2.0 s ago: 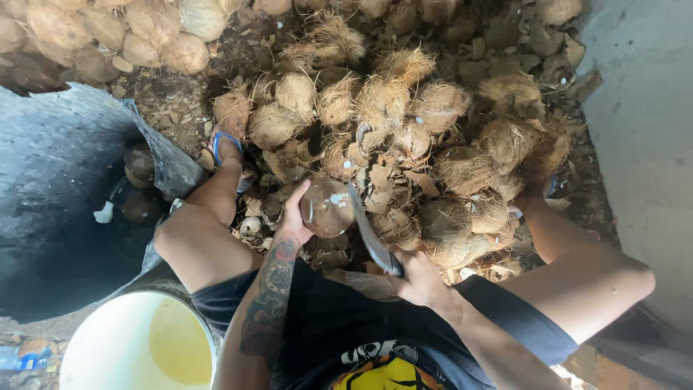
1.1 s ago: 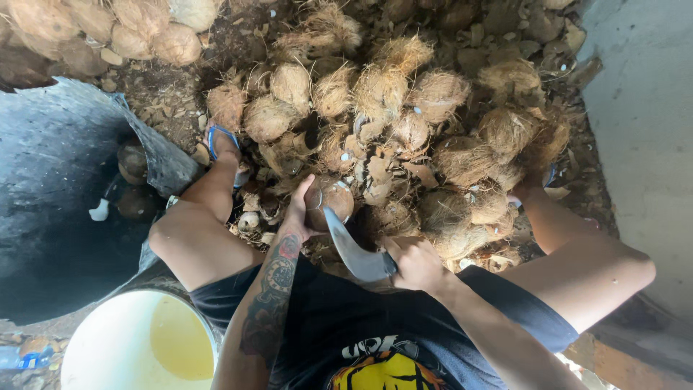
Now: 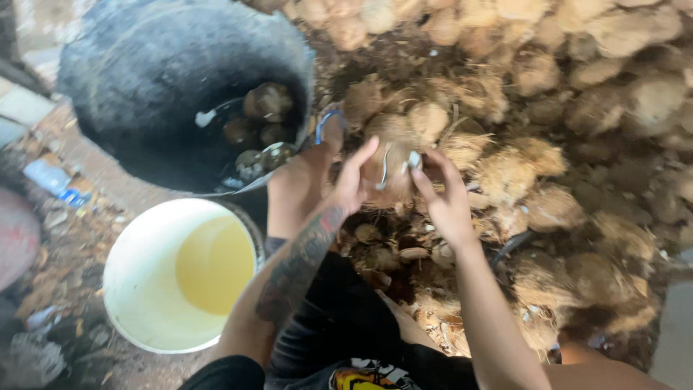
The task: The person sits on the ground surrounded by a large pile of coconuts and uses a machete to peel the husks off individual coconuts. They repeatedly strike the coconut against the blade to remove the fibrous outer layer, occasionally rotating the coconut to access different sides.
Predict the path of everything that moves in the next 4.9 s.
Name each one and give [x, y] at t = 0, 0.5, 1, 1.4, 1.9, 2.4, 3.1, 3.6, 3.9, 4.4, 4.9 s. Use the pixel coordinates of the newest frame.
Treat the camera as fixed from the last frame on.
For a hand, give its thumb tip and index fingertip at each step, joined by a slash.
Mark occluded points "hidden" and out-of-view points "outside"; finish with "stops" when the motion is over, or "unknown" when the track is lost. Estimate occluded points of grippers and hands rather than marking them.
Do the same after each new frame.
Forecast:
shelled brown coconut with a white crack: [390, 173] [238, 96] [287, 136] [274, 140] stops
curved machete with a black handle: [511, 246] [511, 246] [511, 246] [511, 246] [511, 246] [524, 248] [598, 283] [469, 306] [532, 340] [505, 250] [507, 266]
brown coconut with a small white spot: [424, 199] [424, 199] [424, 199] [424, 199] [424, 199] [424, 199] [397, 207] [396, 233] [400, 230] [399, 221] [414, 252]
left hand: [373, 141]/[383, 148] [169, 60]/[235, 86] [236, 106]/[276, 134] [225, 68]/[255, 92] [420, 154]/[412, 150] [439, 221]/[421, 185] [396, 179]/[412, 190] [418, 231]/[407, 205] [417, 219]/[404, 200] [393, 201]/[405, 199] [425, 219]/[432, 233]
right hand: [414, 173]/[425, 156] [255, 77]/[260, 82] [291, 121]/[298, 124] [325, 85]/[314, 75] [523, 242]/[512, 238] [462, 268]/[480, 277] [494, 311]/[497, 314] [432, 327]/[431, 345] [459, 335]/[455, 335] [465, 275]/[476, 279] [470, 249]/[468, 239]

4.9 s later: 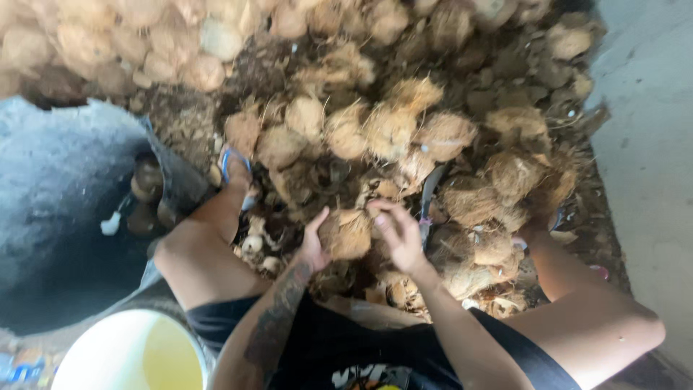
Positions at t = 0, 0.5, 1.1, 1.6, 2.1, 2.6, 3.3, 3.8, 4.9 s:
curved machete with a black handle: [428, 197] [428, 197] [428, 197] [428, 197] [428, 197] [428, 197] [428, 197] [428, 197] [480, 315]
brown coconut with a small white spot: [348, 233] [346, 229] [389, 204] [374, 199] [369, 207] [369, 228] [317, 209] [321, 205] [318, 225]
tuft of coconut husk fibre: hidden hidden [431, 148] [472, 181] [408, 195] [561, 100] [329, 52] [334, 51] hidden
left hand: [331, 202]/[350, 208] [347, 196]/[359, 204] [397, 215]/[399, 206] [355, 180]/[363, 178] [368, 174]/[383, 182] [347, 203]/[376, 196] [284, 192]/[300, 189] [265, 157]/[290, 157] [291, 208]/[316, 207]
right hand: [378, 207]/[373, 199] [419, 180]/[384, 212] [536, 92]/[477, 126] [487, 120]/[459, 147] [457, 142]/[434, 190] [656, 103]/[628, 77] [353, 51]/[370, 56] [427, 159]/[432, 160] [379, 313]/[381, 316]

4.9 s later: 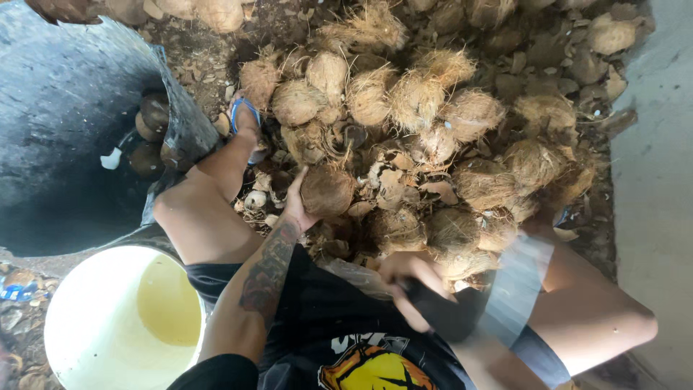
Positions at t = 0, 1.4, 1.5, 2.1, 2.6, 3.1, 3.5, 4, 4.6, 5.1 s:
curved machete with a black handle: [500, 298] [450, 256] [482, 324] [370, 232] [383, 235] [383, 244] [503, 324] [516, 282] [467, 206] [419, 230]
brown coconut with a small white spot: [327, 191] [340, 195] [341, 196] [334, 197] [338, 195] [335, 193] [331, 195] [334, 199] [337, 190] [338, 189]
left hand: [305, 168]/[330, 171] [319, 170]/[332, 175] [321, 173]/[333, 178] [323, 177]/[333, 184] [321, 171]/[340, 181] [318, 172]/[334, 174] [317, 172]/[334, 178] [318, 170]/[332, 177] [314, 168]/[333, 170] [319, 168]/[341, 173]
right hand: [390, 283]/[392, 286] [388, 291]/[391, 295] [381, 282]/[386, 283] [374, 285]/[384, 291] [385, 276]/[384, 276] [398, 275]/[394, 287] [405, 292]/[401, 299] [398, 275]/[399, 279] [400, 284]/[403, 285] [398, 274]/[403, 286]

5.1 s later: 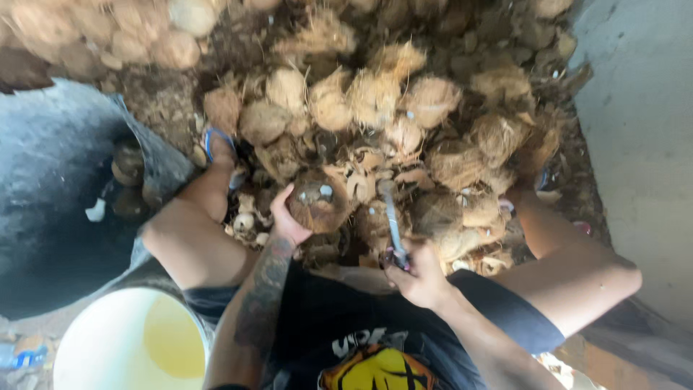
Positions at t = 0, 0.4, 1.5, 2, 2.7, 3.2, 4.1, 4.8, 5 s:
curved machete with a black handle: [393, 225] [382, 234] [382, 246] [364, 241] [351, 235] [459, 322] [394, 226] [374, 264] [344, 230]
left hand: [293, 185]/[316, 186] [300, 188]/[318, 190] [286, 185]/[306, 183] [291, 190]/[306, 187] [288, 192]/[309, 187] [291, 190]/[312, 188] [280, 184]/[302, 180] [292, 191]/[312, 187] [304, 196]/[316, 194]
right hand: [382, 271]/[389, 282] [382, 273]/[388, 279] [375, 276]/[381, 285] [371, 282]/[377, 288] [372, 289]/[371, 283] [380, 291]/[386, 319] [378, 303]/[380, 301] [374, 311]/[380, 314] [372, 275]/[374, 279]

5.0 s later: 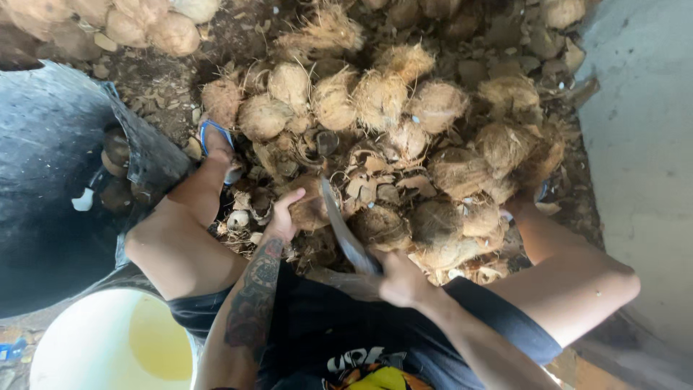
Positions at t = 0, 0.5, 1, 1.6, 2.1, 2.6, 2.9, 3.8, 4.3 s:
curved machete with a black handle: [344, 233] [433, 329] [391, 289] [436, 308] [489, 339] [494, 327] [357, 244] [415, 270] [535, 302]
brown coconut with a small white spot: [311, 203] [312, 205] [314, 205] [311, 211] [309, 214] [307, 213] [316, 226] [315, 207] [314, 208]
left hand: [303, 194]/[315, 193] [293, 191]/[307, 189] [294, 190]/[311, 188] [288, 187]/[305, 190] [298, 197]/[310, 197] [291, 194]/[303, 192] [314, 215]/[320, 198] [294, 193]/[310, 192] [295, 188]/[314, 188]
right hand: [371, 281]/[373, 286] [371, 277]/[373, 285] [366, 283]/[371, 281] [356, 282]/[357, 265] [381, 285]/[380, 302] [377, 299]/[381, 309] [365, 290]/[376, 302] [366, 290]/[372, 291] [395, 287]/[401, 293]

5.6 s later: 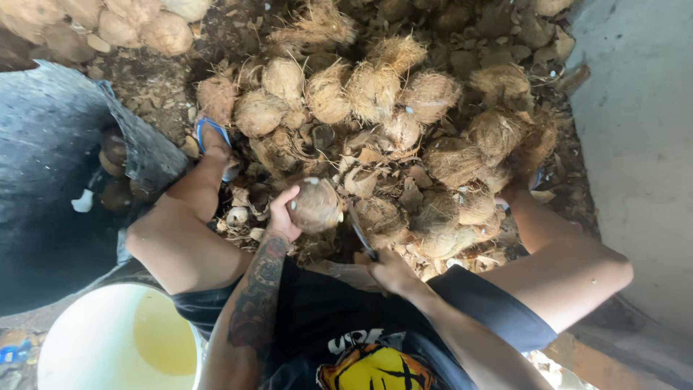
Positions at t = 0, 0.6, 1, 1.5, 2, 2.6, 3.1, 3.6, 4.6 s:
curved machete with a black handle: [361, 232] [361, 232] [352, 232] [347, 226] [346, 222] [345, 225] [349, 228] [361, 219] [363, 245]
brown coconut with a small white spot: [314, 205] [308, 210] [309, 203] [310, 202] [311, 202] [310, 202] [299, 176] [308, 187] [321, 190]
left hand: [296, 189]/[307, 187] [291, 181]/[304, 181] [289, 189]/[301, 191] [303, 194]/[299, 189] [301, 186]/[308, 185] [303, 185]/[307, 182] [265, 168]/[296, 147] [283, 171]/[305, 166] [301, 180]/[313, 173]
right hand: [368, 274]/[368, 273] [369, 272]/[370, 273] [359, 274]/[365, 272] [365, 260]/[358, 255] [364, 262]/[357, 251] [362, 270]/[364, 268] [358, 285]/[364, 288] [375, 256]/[368, 241] [354, 303]/[361, 309]

